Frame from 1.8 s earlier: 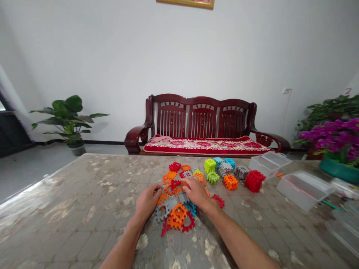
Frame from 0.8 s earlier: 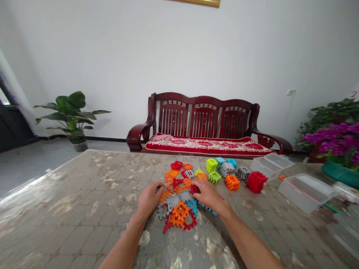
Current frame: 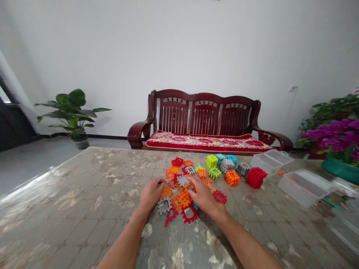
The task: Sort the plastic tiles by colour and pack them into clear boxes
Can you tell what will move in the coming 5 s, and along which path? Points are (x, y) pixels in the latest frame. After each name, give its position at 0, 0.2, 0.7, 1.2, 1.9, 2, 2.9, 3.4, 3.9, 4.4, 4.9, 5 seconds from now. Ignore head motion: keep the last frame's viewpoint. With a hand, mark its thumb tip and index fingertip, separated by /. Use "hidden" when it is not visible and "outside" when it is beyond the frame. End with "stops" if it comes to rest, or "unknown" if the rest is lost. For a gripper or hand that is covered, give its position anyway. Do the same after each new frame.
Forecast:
red tile with round hole: (189, 214) (189, 214) (187, 213) (209, 191) (209, 188) (209, 188) (259, 171) (259, 171) (259, 171) hidden hidden hidden
red lattice square tile: (220, 197) (220, 197) (220, 197) (220, 197) (220, 197) (220, 197) (220, 197) (220, 197) (222, 194) (260, 168) (259, 171) (258, 171)
right hand: (191, 192)/(184, 182) (195, 192)/(190, 189) (187, 218)/(187, 213) (212, 185)/(208, 186) (210, 194)/(206, 180) (210, 192)/(207, 178) (259, 171)/(268, 165) (229, 190)/(227, 182) (222, 200)/(220, 184) (258, 172)/(263, 162) (261, 169)/(264, 162) (255, 171)/(253, 166)

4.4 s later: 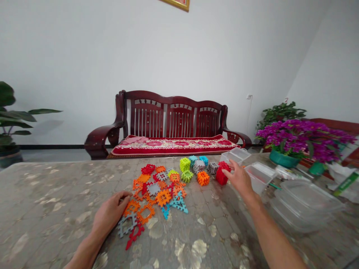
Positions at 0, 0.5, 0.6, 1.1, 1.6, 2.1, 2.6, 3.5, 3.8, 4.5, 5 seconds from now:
pile of mixed plastic tiles: (154, 197) (154, 197) (154, 197) (154, 197) (156, 197) (156, 198) (153, 200) (156, 208) (156, 203) stops
left hand: (128, 197)/(131, 197) (128, 197)/(131, 197) (128, 196)/(132, 198) (132, 194)/(135, 199) (158, 169)/(157, 166) (171, 181)/(172, 175) (154, 169)/(150, 165) (170, 190)/(174, 185) (140, 249)/(141, 208) (124, 195)/(126, 189) (124, 197)/(128, 192)
right hand: (224, 170)/(227, 160) (226, 167)/(228, 160) (221, 170)/(220, 165) (184, 199)/(179, 198) (184, 196)/(180, 193) (180, 202)/(177, 195) (181, 201)/(177, 196) (184, 197)/(179, 194) (179, 201)/(179, 187) (176, 197)/(171, 190) (162, 184)/(159, 175)

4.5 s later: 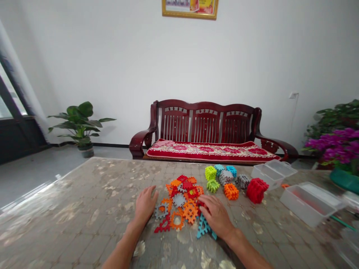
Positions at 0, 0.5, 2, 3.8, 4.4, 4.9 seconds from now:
red square tile: (183, 180) (184, 182) (260, 182) stops
red square frame tile: hidden hidden hidden (202, 195) (213, 201) (212, 202)
right hand: (201, 205)/(197, 197) (188, 189)/(185, 180) (257, 179)/(262, 173) (207, 187)/(204, 192) (212, 204)/(214, 195) (214, 205)/(212, 195)

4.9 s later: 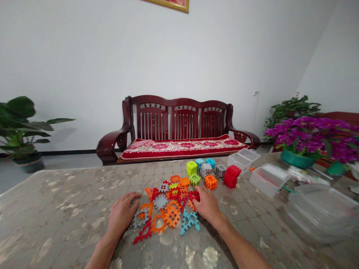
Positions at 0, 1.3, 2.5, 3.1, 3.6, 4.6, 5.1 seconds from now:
red square frame tile: (194, 196) (234, 192) (235, 194) (235, 194) hidden hidden hidden
red tile with round hole: hidden hidden (198, 194) (212, 203) (226, 194) (234, 192) (235, 193)
right hand: (196, 199)/(194, 190) (234, 195)/(236, 185) (203, 189)/(197, 186) (214, 210)/(211, 194) (224, 198)/(227, 186) (234, 195)/(238, 187) (191, 201)/(185, 198)

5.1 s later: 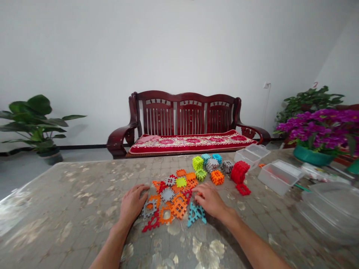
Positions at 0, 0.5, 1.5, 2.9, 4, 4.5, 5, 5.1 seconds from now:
solid red square tile: hidden hidden (172, 179) (182, 182) (206, 183) (243, 188) stops
right hand: (197, 195)/(191, 192) (172, 184)/(166, 176) (176, 180)/(171, 180) (190, 182)/(184, 183) (211, 189)/(209, 179) (246, 191)/(251, 184) (241, 191)/(247, 182) (242, 191)/(248, 183)

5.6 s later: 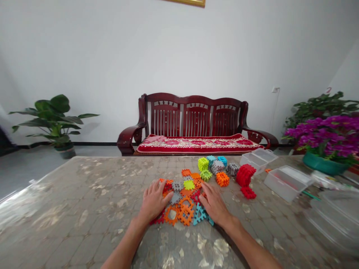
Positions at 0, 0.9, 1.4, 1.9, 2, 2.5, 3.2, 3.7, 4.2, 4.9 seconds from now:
orange lattice square tile: hidden hidden (178, 184) (178, 184) (178, 184) (178, 184) (178, 184) (178, 183) (187, 182) (204, 188)
pile of mixed plastic tiles: (179, 200) (175, 199) (174, 196) stops
left hand: (169, 192)/(165, 181) (181, 228)/(183, 199) (158, 190)/(158, 182) (150, 189)/(151, 184) stops
right hand: (201, 196)/(200, 185) (183, 182)/(181, 178) (194, 184)/(188, 177) (197, 188)/(191, 180) (201, 188)/(195, 180) (206, 188)/(203, 184) (199, 186)/(194, 181) (182, 187)/(176, 176) (196, 183)/(190, 183) (223, 186)/(222, 179)

